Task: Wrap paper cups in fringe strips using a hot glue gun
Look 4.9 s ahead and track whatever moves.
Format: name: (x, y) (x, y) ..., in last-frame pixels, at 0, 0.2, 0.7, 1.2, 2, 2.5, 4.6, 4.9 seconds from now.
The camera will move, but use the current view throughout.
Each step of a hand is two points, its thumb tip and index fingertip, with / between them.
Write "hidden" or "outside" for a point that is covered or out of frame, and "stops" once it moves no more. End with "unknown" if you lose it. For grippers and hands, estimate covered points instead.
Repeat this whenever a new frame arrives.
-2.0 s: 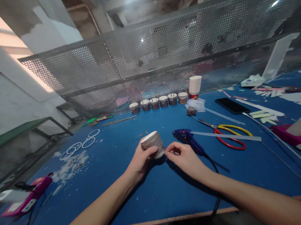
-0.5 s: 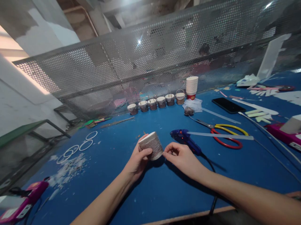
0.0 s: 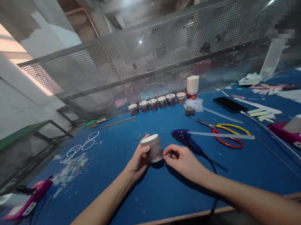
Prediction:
twine-wrapped paper cup: (153, 148) (155, 150) (149, 143) stops
blue hot glue gun: (185, 138) (185, 138) (185, 138) (184, 135) (180, 156) (179, 156) (186, 133) (189, 135)
length of twine: (267, 151) (267, 151) (170, 165) stops
left hand: (151, 146)/(150, 135) (157, 153)/(152, 136) (152, 147)/(148, 135) (152, 146)/(148, 136) (153, 144)/(147, 135) (154, 144)/(148, 135) (150, 145)/(147, 136) (150, 145)/(147, 135)
right hand: (166, 158)/(164, 159) (166, 159)/(163, 159) (183, 161)/(186, 165) (180, 140)/(183, 143) (176, 161)/(181, 165) (178, 162)/(181, 165) (181, 136)/(184, 140) (193, 140)/(202, 145)

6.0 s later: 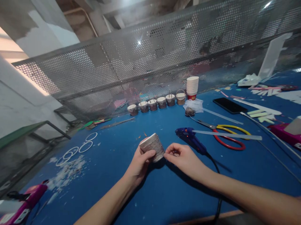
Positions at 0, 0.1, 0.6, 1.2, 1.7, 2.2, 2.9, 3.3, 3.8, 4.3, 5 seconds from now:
twine-wrapped paper cup: (152, 148) (152, 147) (152, 148) (152, 147) (152, 148) (153, 149) (154, 150) (152, 148) (152, 146) (149, 144) (147, 144)
blue hot glue gun: (190, 137) (190, 137) (190, 137) (190, 137) (190, 137) (190, 137) (190, 137) (190, 137) (190, 137) (190, 135) (183, 148)
length of twine: (270, 154) (272, 155) (272, 156) (271, 155) (272, 155) (272, 155) (274, 156) (176, 164) stops
left hand: (156, 151)/(151, 140) (156, 151)/(152, 140) (157, 151)/(152, 140) (156, 150)/(153, 142) (153, 152)/(150, 140) (153, 150)/(153, 139) (155, 154)/(154, 140) (153, 153)/(151, 139) (153, 150)/(149, 135) (152, 148)/(148, 138) (149, 147)/(145, 137)
right hand: (166, 156)/(167, 158) (166, 156)/(167, 158) (165, 155)/(166, 159) (166, 155)/(168, 158) (166, 156)/(167, 158) (167, 159)/(165, 161) (168, 159)/(167, 160) (172, 158)/(170, 157) (213, 155)/(211, 159) (197, 140)/(197, 138) (180, 154)/(184, 159)

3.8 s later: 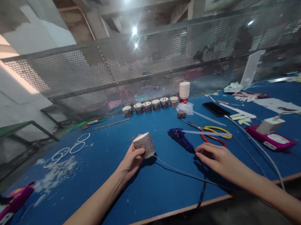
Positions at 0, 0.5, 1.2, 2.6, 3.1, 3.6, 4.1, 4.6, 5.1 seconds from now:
twine-wrapped paper cup: (144, 145) (141, 144) (140, 143) (140, 144) (140, 144) (139, 144) (140, 143) (139, 154) (137, 216)
blue hot glue gun: (180, 137) (179, 135) (173, 147) (171, 150) (171, 152) (176, 142) (180, 135) (179, 137) (179, 137)
length of twine: (207, 181) (207, 181) (207, 181) (207, 181) (207, 181) (207, 181) (207, 181) (207, 181) (236, 199)
left hand: (145, 149)/(142, 135) (144, 147)/(141, 138) (141, 146)/(138, 137) (142, 147)/(138, 136) (142, 146)/(139, 136) (141, 146)/(140, 139) (142, 145)/(139, 136) (145, 156)/(143, 146) (142, 224)/(136, 192)
right hand: (198, 152)/(197, 156) (186, 140)/(186, 138) (169, 152)/(173, 157) (169, 156)/(177, 162) (169, 157)/(177, 162) (171, 145)/(177, 152) (184, 138)/(183, 137) (196, 151)/(192, 149) outside

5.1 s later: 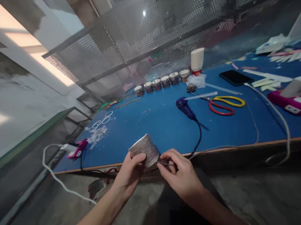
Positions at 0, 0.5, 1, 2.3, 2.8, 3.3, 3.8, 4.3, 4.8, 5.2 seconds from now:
twine-wrapped paper cup: (145, 151) (148, 150) (145, 145) (130, 114) (128, 117) (126, 118) (125, 120) (125, 121) (124, 120) (124, 117)
red and yellow scissors: (220, 103) (220, 103) (220, 103) (226, 97) (190, 120) (146, 149) (145, 140) (145, 139) (147, 140) (161, 120)
length of twine: (223, 148) (217, 153) (212, 150) (190, 118) stops
left hand: (147, 153)/(145, 141) (149, 151)/(150, 144) (144, 146)/(147, 137) (133, 114)/(129, 109) (130, 116)/(127, 112) (128, 119)/(121, 113) (130, 121)/(118, 116) (131, 121)/(117, 115) (131, 120)/(118, 115) (126, 117)/(121, 114)
right hand: (162, 163)/(161, 163) (164, 157)/(161, 162) (161, 151)/(159, 156) (218, 96)/(230, 101) unknown

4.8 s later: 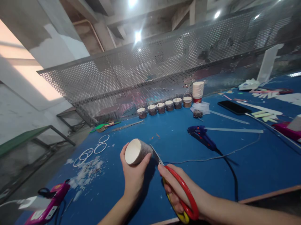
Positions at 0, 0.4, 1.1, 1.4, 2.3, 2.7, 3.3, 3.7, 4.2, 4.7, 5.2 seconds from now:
twine-wrapped paper cup: (139, 153) (138, 148) (145, 148) (146, 149) (150, 151) (152, 152) (150, 149) (149, 148) (141, 149) (148, 150) (142, 148)
red and yellow scissors: (172, 182) (181, 151) (166, 136) stops
left hand: (149, 153)/(129, 144) (141, 148)/(132, 142) (144, 148)/(144, 145) (146, 149)/(144, 142) (149, 151)/(150, 145) (153, 151)/(151, 146) (148, 149)/(152, 147) (147, 147)/(149, 146) (144, 147)/(137, 145) (152, 151)/(143, 146) (145, 147)/(138, 145)
right hand: (158, 163)/(163, 179) (177, 150)/(177, 144) (161, 136)/(161, 132) (160, 139)/(161, 143) (159, 157)/(160, 155) (159, 159)/(162, 157) (162, 156)/(161, 155) (163, 153)/(164, 158) (161, 197)/(159, 200) (159, 157)/(158, 159) outside

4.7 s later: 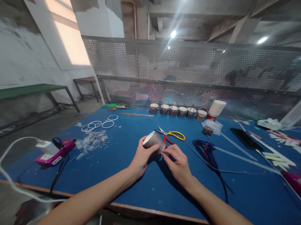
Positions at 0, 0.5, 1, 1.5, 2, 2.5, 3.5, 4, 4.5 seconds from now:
twine-wrapped paper cup: (154, 142) (149, 139) (148, 133) (137, 125) (137, 131) (137, 130) (134, 132) stops
red and yellow scissors: (171, 136) (171, 136) (171, 136) (171, 136) (166, 136) (165, 132) (162, 125) (168, 121) (168, 121)
length of twine: (220, 171) (220, 171) (220, 171) (220, 171) (220, 171) (220, 171) (220, 171) (227, 168) (224, 166)
left hand: (159, 145)/(150, 137) (154, 139)/(146, 134) (153, 135)/(143, 128) (144, 129)/(133, 119) (143, 134)/(134, 126) (142, 132)/(135, 125) (138, 133)/(134, 128) (139, 133)/(134, 129) (141, 134)/(136, 131)
right hand: (164, 153)/(162, 154) outside/(146, 224) (153, 186)/(162, 159) (137, 149)/(137, 140) (168, 138)/(169, 133) unknown

